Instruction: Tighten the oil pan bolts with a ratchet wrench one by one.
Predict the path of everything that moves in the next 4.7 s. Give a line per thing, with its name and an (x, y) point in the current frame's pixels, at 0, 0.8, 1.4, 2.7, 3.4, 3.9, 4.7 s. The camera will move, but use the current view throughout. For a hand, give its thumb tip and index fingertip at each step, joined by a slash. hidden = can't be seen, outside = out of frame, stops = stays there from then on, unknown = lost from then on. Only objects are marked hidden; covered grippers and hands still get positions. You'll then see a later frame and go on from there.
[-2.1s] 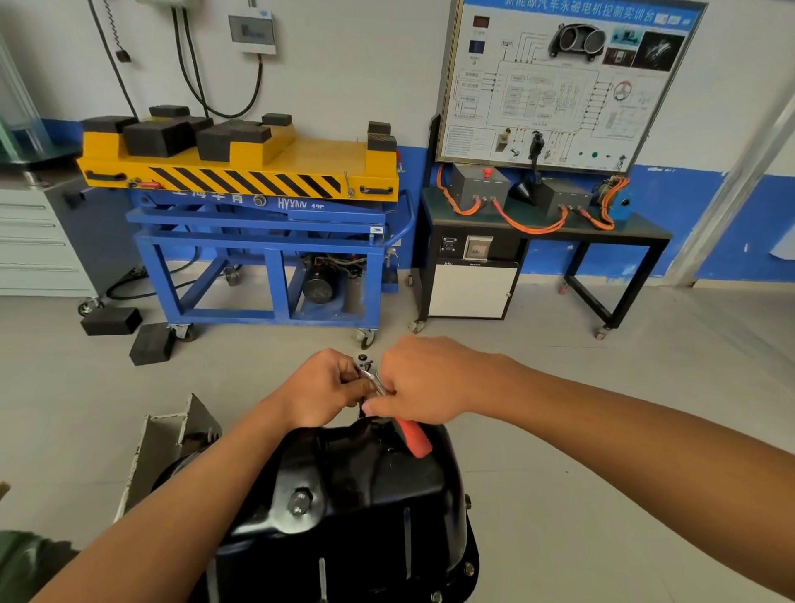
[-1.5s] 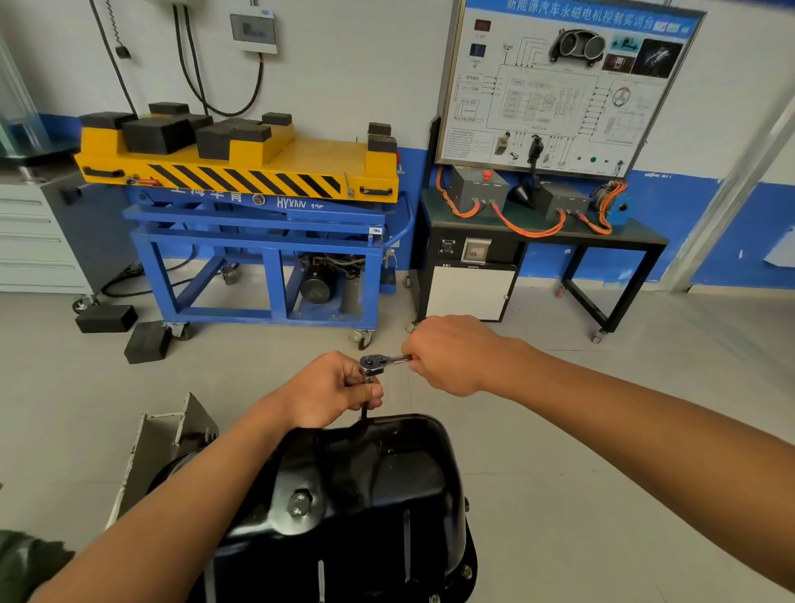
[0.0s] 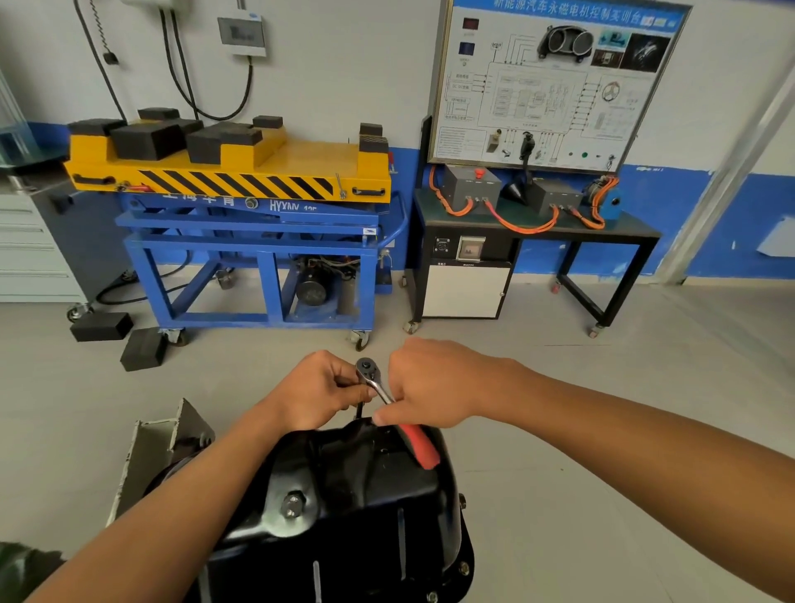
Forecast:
red-handled ratchet wrench with socket extension: (390, 403) (405, 376) (379, 344) (389, 397) (399, 381) (375, 348) (397, 378)
right hand: (373, 411)/(425, 404) (401, 387)/(433, 382) (418, 349)/(381, 335) (370, 406)/(422, 395) (390, 394)/(428, 382) (405, 340)/(391, 346) (393, 378)/(436, 380)

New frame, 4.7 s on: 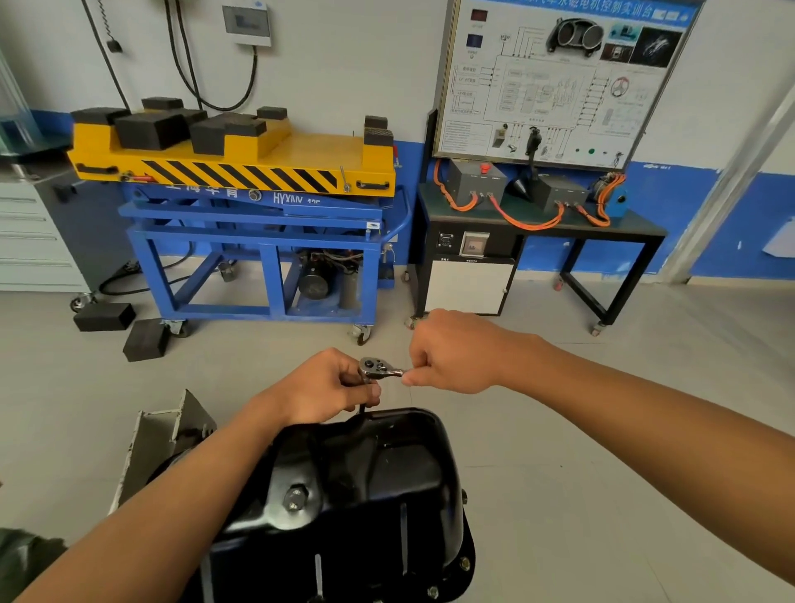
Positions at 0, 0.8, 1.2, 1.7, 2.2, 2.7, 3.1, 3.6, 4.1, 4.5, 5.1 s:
red-handled ratchet wrench with socket extension: (401, 373) (386, 402) (410, 374) (389, 345) (395, 346) (400, 385) (378, 401) (388, 400) (403, 366) (399, 354) (391, 345)
right hand: (397, 373)/(440, 376) (364, 416)/(416, 408) (405, 386)/(420, 381) (407, 354)/(403, 345) (403, 354)/(411, 351) (391, 390)/(424, 392) (356, 409)/(403, 406) (367, 411)/(415, 402) (400, 375)/(434, 365) (397, 362)/(425, 360) (392, 346)/(419, 352)

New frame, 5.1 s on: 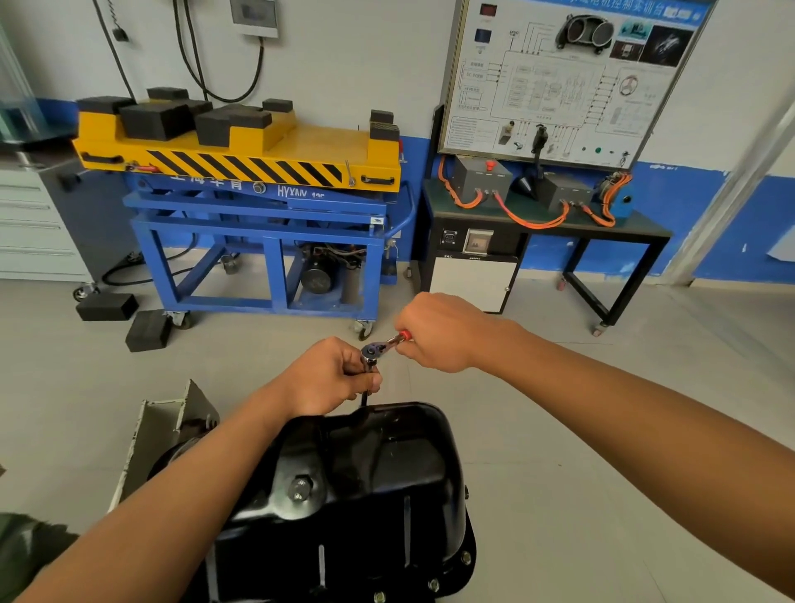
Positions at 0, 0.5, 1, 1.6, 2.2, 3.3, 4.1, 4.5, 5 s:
red-handled ratchet wrench with socket extension: (396, 339) (394, 381) (392, 383) (400, 367) (397, 348) (393, 347) (387, 376) (392, 363) (388, 352)
right hand: (398, 340)/(424, 346) (380, 369)/(422, 386) (378, 375)/(414, 375) (396, 368)/(427, 365) (401, 345)/(414, 353) (392, 347)/(420, 357) (375, 372)/(392, 374) (385, 363)/(390, 364) (386, 358)/(390, 359)

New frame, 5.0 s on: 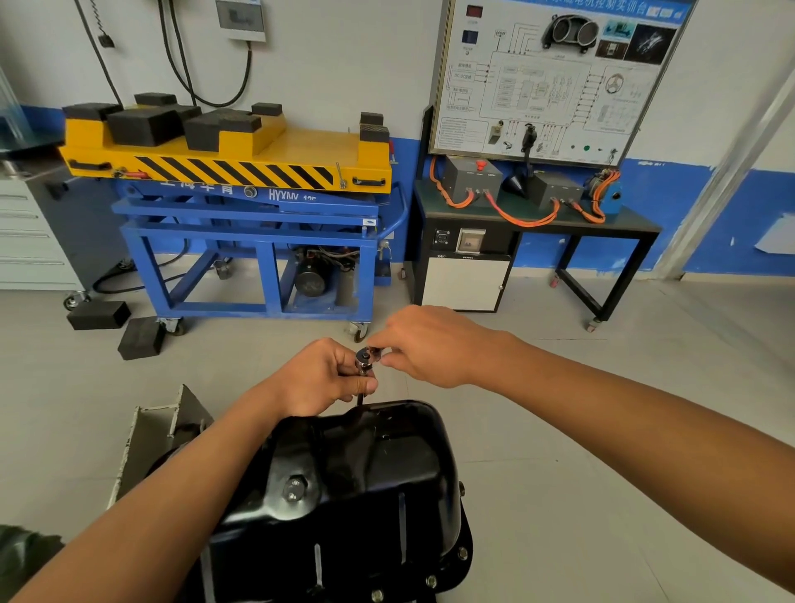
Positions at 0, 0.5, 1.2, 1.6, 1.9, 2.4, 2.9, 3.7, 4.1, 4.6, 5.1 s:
red-handled ratchet wrench with socket extension: (380, 352) (366, 334) (380, 356) (391, 387) (386, 391) (387, 373) (383, 355) (369, 347) (367, 340) (369, 356) (400, 397)
right hand: (378, 357)/(382, 358) (371, 366)/(360, 347) (360, 364)/(405, 362) (350, 366)/(391, 365) (358, 379)/(393, 366) (368, 377)/(384, 365) (391, 351)/(384, 352) (365, 375)/(362, 358) (365, 362)/(360, 353) (350, 361)/(392, 358) (348, 359)/(384, 366)

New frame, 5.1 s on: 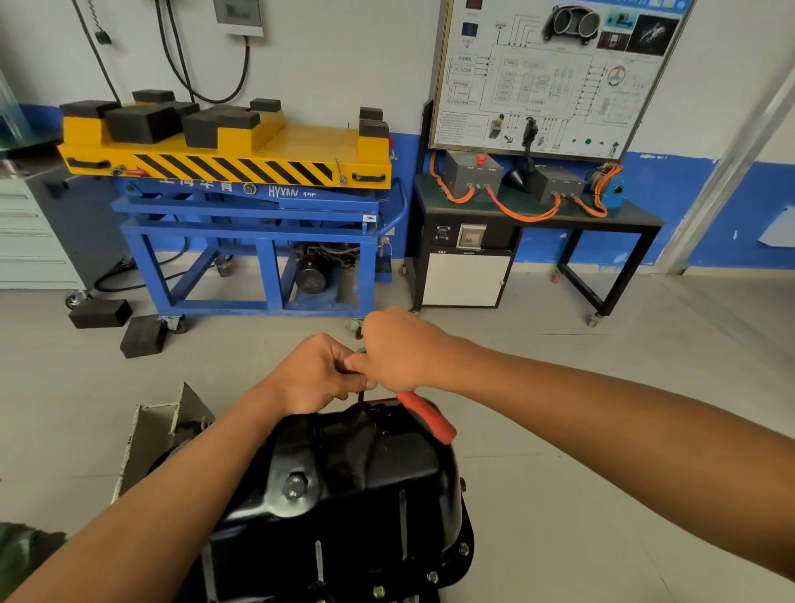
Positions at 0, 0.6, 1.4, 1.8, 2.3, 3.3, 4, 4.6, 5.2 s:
red-handled ratchet wrench with socket extension: (400, 393) (366, 356) (371, 348) (374, 347) (380, 354) (420, 335) (427, 354) (431, 384) (421, 350)
left hand: (371, 385)/(375, 387) (371, 383)/(368, 389) (374, 387)/(377, 388) (375, 383)/(376, 385) (376, 387)/(374, 396) (420, 368)/(412, 379) (430, 381)/(420, 389) (414, 380)/(396, 384) (421, 383)/(410, 390)
right hand: (348, 356)/(384, 363) (383, 340)/(371, 351) (374, 348)/(366, 348) (365, 367)/(369, 343) (362, 370)/(393, 354) (414, 345)/(417, 337) (415, 367)/(442, 355) (394, 343)/(424, 364) (426, 357)/(440, 358)

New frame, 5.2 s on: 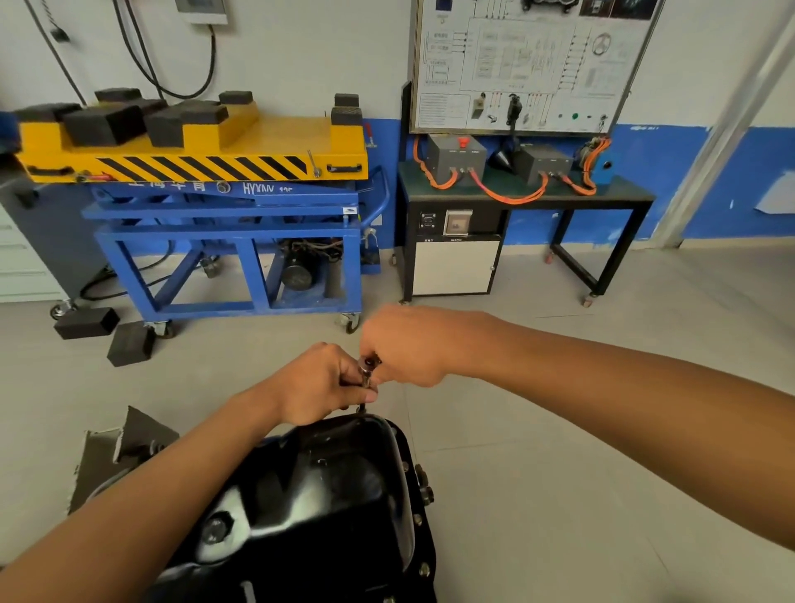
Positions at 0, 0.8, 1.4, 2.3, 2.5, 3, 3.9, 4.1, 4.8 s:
red-handled ratchet wrench with socket extension: (371, 362) (355, 369) (391, 415) (364, 352) (364, 340) (354, 371) (360, 369) (359, 350) (356, 358)
left hand: (375, 396)/(364, 404) (372, 396)/(357, 416) (359, 399)/(347, 413) (369, 395)/(356, 407) (369, 394)/(360, 409) (368, 399)/(351, 414) (370, 395)/(357, 412) (365, 396)/(354, 413) (369, 384)/(364, 399)
right hand: (373, 371)/(390, 370) (352, 376)/(373, 368) (349, 373)/(370, 387) (379, 363)/(370, 369) (382, 366)/(373, 371) (357, 379)/(382, 387) (378, 380)/(376, 381) (343, 386)/(366, 370) (345, 368)/(364, 352)

